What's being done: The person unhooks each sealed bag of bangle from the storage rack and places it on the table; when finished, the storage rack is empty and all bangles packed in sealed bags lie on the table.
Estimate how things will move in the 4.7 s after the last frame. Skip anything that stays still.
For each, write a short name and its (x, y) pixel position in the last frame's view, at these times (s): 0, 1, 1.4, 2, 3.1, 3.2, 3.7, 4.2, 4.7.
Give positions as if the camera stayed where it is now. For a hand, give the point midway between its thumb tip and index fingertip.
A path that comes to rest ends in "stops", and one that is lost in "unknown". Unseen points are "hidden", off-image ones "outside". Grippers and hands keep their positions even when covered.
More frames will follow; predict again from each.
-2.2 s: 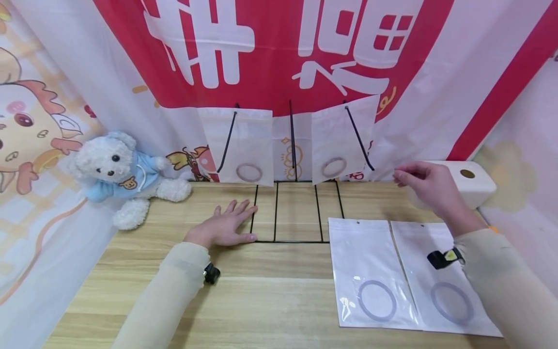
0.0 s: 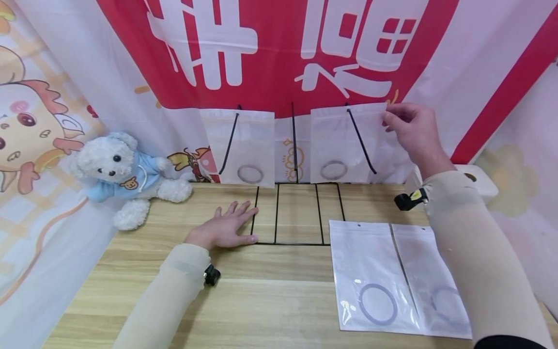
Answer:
sealed plastic bag with bangle: (346, 144) (347, 146) (348, 147) (350, 153) (355, 168) (356, 171) (358, 178) (360, 187) (363, 196)
right hand: (377, 108) (378, 110) (378, 112) (382, 117) (391, 133) (392, 135) (396, 141) (401, 149) (407, 159)

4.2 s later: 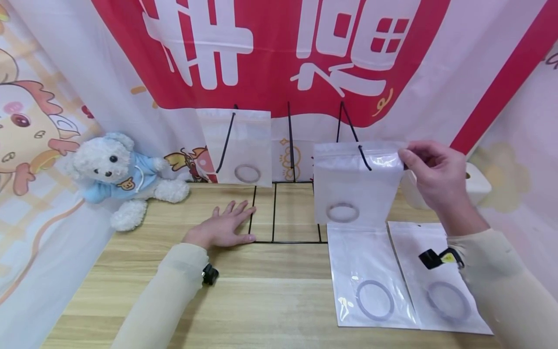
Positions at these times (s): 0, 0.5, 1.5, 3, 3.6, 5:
sealed plastic bag with bangle: (356, 185) (359, 194) (364, 207) (302, 259) (289, 257) (296, 269)
right hand: (396, 148) (402, 157) (414, 173) (348, 226) (322, 212) (320, 224)

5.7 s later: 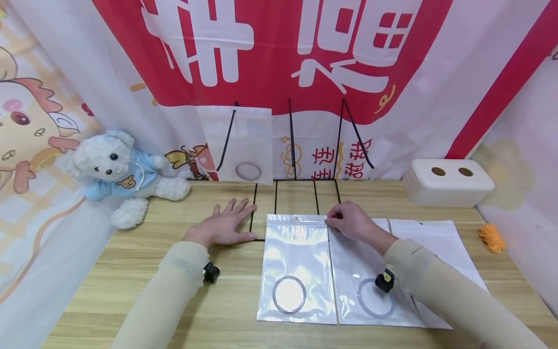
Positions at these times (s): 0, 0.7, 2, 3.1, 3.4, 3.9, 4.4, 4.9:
right hand: (322, 222) (326, 214) (326, 211) (334, 197) stops

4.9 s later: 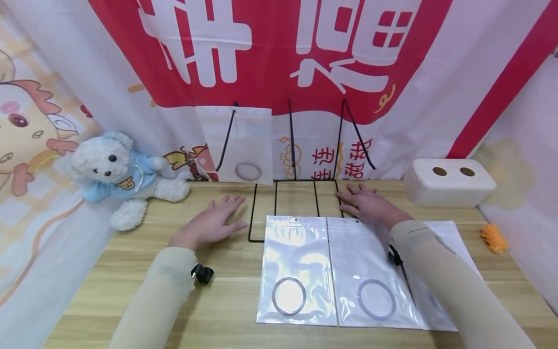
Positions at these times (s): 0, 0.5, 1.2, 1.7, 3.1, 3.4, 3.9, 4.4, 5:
left hand: (241, 209) (232, 192) (205, 144) (199, 119) (198, 122) stops

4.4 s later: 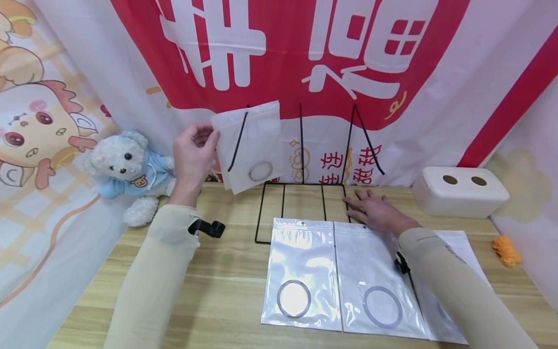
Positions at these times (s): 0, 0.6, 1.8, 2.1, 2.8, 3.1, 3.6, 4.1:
sealed plastic bag with bangle: (249, 146) (249, 149) (246, 167) (245, 173) (243, 183) (241, 188) (239, 197) (235, 203)
left hand: (213, 128) (213, 126) (204, 135) (203, 141) (197, 150) (195, 154) (190, 162) (186, 168)

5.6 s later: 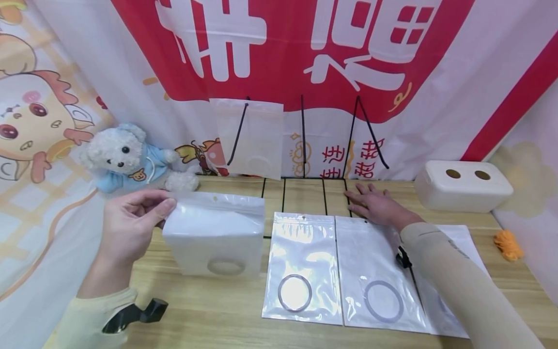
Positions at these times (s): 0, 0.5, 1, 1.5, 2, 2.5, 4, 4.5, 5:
sealed plastic bag with bangle: (216, 236) (222, 240) (230, 251) (230, 257) stops
left hand: (172, 199) (188, 199) (204, 204) (210, 212) (212, 213) (213, 214) (205, 192) (206, 156) (209, 127)

